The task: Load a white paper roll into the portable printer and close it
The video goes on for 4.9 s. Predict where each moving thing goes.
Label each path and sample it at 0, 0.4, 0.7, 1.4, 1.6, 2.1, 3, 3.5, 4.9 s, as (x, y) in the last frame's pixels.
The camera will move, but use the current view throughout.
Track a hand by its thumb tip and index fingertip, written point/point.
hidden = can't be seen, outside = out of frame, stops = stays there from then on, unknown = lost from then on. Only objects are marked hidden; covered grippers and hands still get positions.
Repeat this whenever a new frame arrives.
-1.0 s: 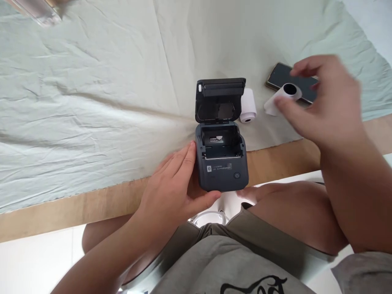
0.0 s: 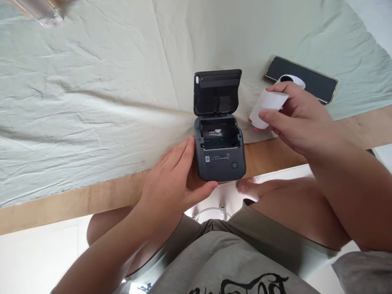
white paper roll with narrow core: (267, 109) (252, 114) (253, 114) (267, 99) (267, 100) (222, 123) (222, 146) (224, 158) (218, 150)
left hand: (212, 177)/(196, 138) (208, 175)/(195, 138) (210, 176)/(196, 138) (208, 175)/(195, 137) (208, 176)/(195, 137) (214, 178)/(196, 138) (214, 152)/(194, 117) (214, 156)/(202, 113) (220, 186)/(200, 136)
right hand: (253, 115)/(257, 101) (244, 124)/(241, 108) (243, 123)/(241, 108) (263, 92)/(256, 84) (253, 104)/(256, 69) (221, 127)/(218, 123) (241, 125)/(239, 111) (234, 125)/(232, 106) (240, 147)/(216, 115)

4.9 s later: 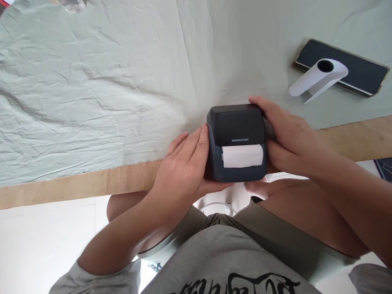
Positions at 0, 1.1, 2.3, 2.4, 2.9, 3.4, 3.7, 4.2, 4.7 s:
dark portable printer: (236, 142) (232, 132) stops
white paper roll with narrow core: (242, 155) (242, 155) (242, 155) (242, 155) (242, 155) (242, 155) (242, 155) (232, 125) (314, 35)
left hand: (236, 178)/(218, 125) (227, 168)/(213, 119) (219, 166)/(214, 117) (223, 167)/(216, 120) (213, 164)/(206, 119) (183, 127)/(181, 127) (185, 137)/(178, 164) (196, 150)/(177, 168) (195, 152)/(179, 169)
right hand: (259, 139)/(238, 102) (253, 128)/(233, 95) (255, 126)/(243, 85) (254, 124)/(242, 84) (251, 127)/(241, 97) (265, 78)/(255, 71) (240, 101)/(242, 101) (233, 122)/(226, 118) (308, 29)/(280, 43)

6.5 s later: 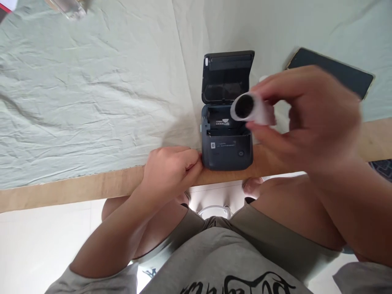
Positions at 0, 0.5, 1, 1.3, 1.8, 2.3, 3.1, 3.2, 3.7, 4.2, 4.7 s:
white paper roll with wide black core: (258, 99) (221, 110) (223, 118) (225, 132) (228, 136) (230, 139) (230, 144) (231, 144) (233, 154) stops
left hand: (188, 159)/(177, 175) (190, 159)/(176, 182) (191, 158)/(173, 179) (195, 143)/(187, 147) (216, 144)/(203, 105) (213, 145)/(194, 99) (222, 149)/(216, 127) (223, 148)/(217, 128) (223, 163)/(205, 116) (226, 175)/(210, 124) (231, 180)/(211, 129)

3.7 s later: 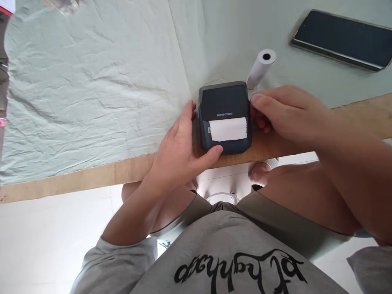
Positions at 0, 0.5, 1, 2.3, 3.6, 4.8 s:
dark portable printer: (225, 118) (226, 121) (228, 128) stops
white paper roll with wide black core: (228, 129) (228, 129) (228, 129) (228, 129) (355, 13) (317, 52)
left hand: (221, 150)/(201, 103) (226, 161)/(207, 111) (229, 166)/(208, 116) (192, 121)/(181, 129) (168, 118)/(166, 156) (196, 134)/(175, 162)
right hand: (241, 100)/(256, 123) (252, 123)/(256, 126) (250, 128)/(238, 111) (239, 123)/(232, 109) (296, 38)/(319, 47) (249, 88)/(247, 54)

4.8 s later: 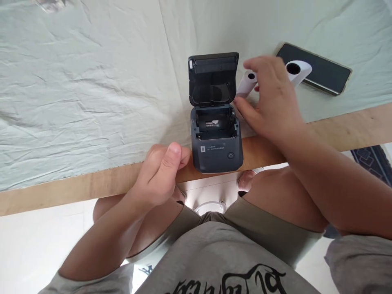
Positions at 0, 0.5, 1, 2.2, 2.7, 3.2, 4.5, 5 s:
white paper roll with narrow core: (247, 84) (252, 99) hidden (214, 120) (213, 120) hidden (221, 143) (221, 146)
left hand: (188, 145)/(164, 172) (188, 145)/(163, 175) (193, 145)/(164, 177) (191, 153)/(173, 180) (197, 145)/(182, 173) (192, 154)/(178, 179) (210, 149)/(194, 104) (195, 135)/(212, 122)
right hand: (238, 102)/(236, 71) (239, 110)/(235, 92) unknown

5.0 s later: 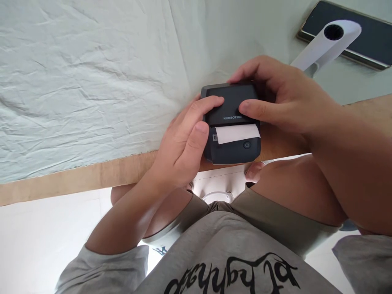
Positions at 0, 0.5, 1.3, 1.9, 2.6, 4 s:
white paper roll with narrow core: (237, 133) (237, 133) (237, 133) (237, 133) (237, 133) (230, 123)
right hand: (235, 108)/(227, 90) (245, 98)/(227, 86) (253, 116)/(234, 78) (252, 131)/(235, 107) (260, 125)/(245, 66) (234, 96)/(237, 101)

